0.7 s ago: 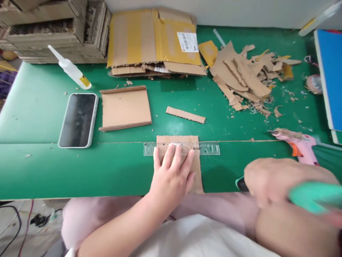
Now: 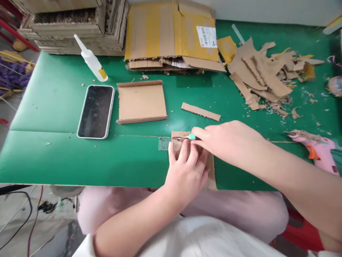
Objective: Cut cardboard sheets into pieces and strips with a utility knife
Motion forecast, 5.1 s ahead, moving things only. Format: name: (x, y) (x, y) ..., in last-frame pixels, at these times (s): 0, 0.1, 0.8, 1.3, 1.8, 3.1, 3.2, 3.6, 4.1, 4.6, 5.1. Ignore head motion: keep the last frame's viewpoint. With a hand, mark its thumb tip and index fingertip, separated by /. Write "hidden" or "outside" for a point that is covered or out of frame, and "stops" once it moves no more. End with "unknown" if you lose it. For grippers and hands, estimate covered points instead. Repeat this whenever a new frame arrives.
green and black utility knife: (204, 137) (204, 137) (205, 138) (205, 137) (205, 138) (209, 137) (208, 136) (208, 137) (210, 135) (213, 134) (213, 134)
right hand: (208, 140)/(200, 137) (207, 140)/(200, 138) (199, 141)/(200, 140) (205, 142)/(200, 139) (205, 143)/(199, 140) (209, 141)/(203, 138) (210, 141)/(203, 138) (207, 140)/(203, 138) (200, 138)/(204, 136) (202, 138)/(206, 136) (204, 137)/(207, 136)

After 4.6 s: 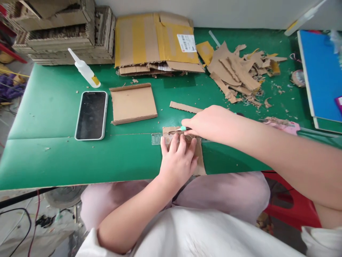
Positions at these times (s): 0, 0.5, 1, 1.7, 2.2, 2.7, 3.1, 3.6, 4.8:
right hand: (189, 131)/(192, 129) (190, 130)/(194, 129) (193, 129)/(197, 129) (193, 130)/(197, 129) (196, 130)/(196, 126) (190, 131)/(192, 129) stops

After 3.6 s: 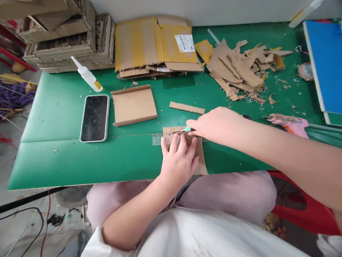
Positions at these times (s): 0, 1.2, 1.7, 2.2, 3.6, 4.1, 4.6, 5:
green and black utility knife: (201, 127) (201, 127) (209, 123) (216, 135) (221, 153) (212, 146) (212, 147) (216, 152)
clear plastic ruler: (183, 138) (183, 138) (183, 145) (183, 147) (153, 142) stops
flat square cardboard piece: (184, 151) (184, 151) (182, 153) (187, 156) (184, 143) stops
left hand: (196, 155)/(195, 139) (197, 155)/(195, 139) (193, 159)/(192, 142) (193, 161)/(191, 147) (199, 160)/(194, 138) (197, 160)/(194, 134) stops
right hand: (193, 131)/(196, 127) (190, 132)/(194, 126) (195, 128)/(193, 122) (197, 137)/(204, 136) (212, 141)/(208, 126) (204, 136)/(204, 122) (205, 138)/(205, 124) (207, 142)/(206, 128)

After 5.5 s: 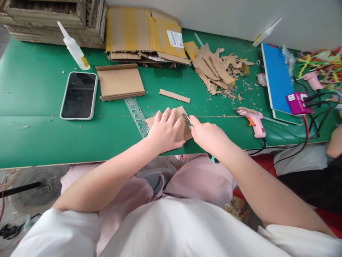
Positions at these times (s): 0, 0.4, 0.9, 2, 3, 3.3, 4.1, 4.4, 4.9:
green and black utility knife: (200, 138) (203, 143) (207, 147) (219, 167) (196, 129) (195, 130) (208, 114) (202, 118) (210, 129)
left hand: (183, 141)/(179, 120) (183, 141)/(180, 120) (183, 141)/(180, 121) (183, 142)/(179, 120) (184, 143)/(180, 119) (183, 142)/(180, 119) (171, 142)/(178, 125) (157, 139)/(174, 140) (179, 135)/(178, 121)
right hand: (194, 128)/(192, 118) (196, 132)/(194, 121) (199, 137)/(198, 126) (209, 154)/(205, 142) (189, 120)/(183, 106) (188, 121)/(184, 107) (200, 116)/(199, 112) (194, 116)/(194, 115) (197, 130)/(198, 127)

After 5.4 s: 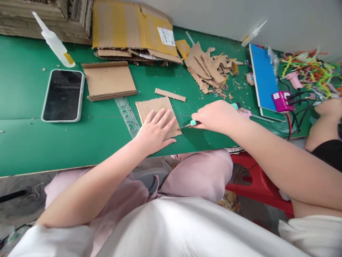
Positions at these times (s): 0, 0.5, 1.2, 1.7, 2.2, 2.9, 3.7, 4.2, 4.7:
green and black utility knife: (207, 118) (207, 117) (208, 118) (209, 117) (213, 113) (203, 120) (194, 123) (189, 120) (190, 125)
flat square cardboard piece: (158, 123) (158, 122) (158, 122) (158, 122) (158, 122) (172, 124) (161, 124) stops
right hand: (192, 125)/(199, 121) (193, 125)/(198, 121) (195, 124)/(200, 123) (195, 124)/(201, 121) (194, 119)/(203, 117) (192, 109)/(192, 113) (182, 115)/(179, 110) (176, 110)/(173, 106) unknown

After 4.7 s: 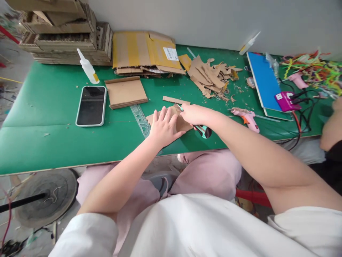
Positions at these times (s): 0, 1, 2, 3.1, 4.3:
green and black utility knife: (196, 125) (199, 133) (193, 121) (198, 136) (198, 104)
flat square cardboard piece: (169, 125) (169, 123) (170, 124) (169, 124) (177, 111)
left hand: (184, 132)/(177, 115) (180, 122)/(172, 108) (179, 122)/(171, 108) (180, 121)/(171, 108) (177, 103)/(168, 79)

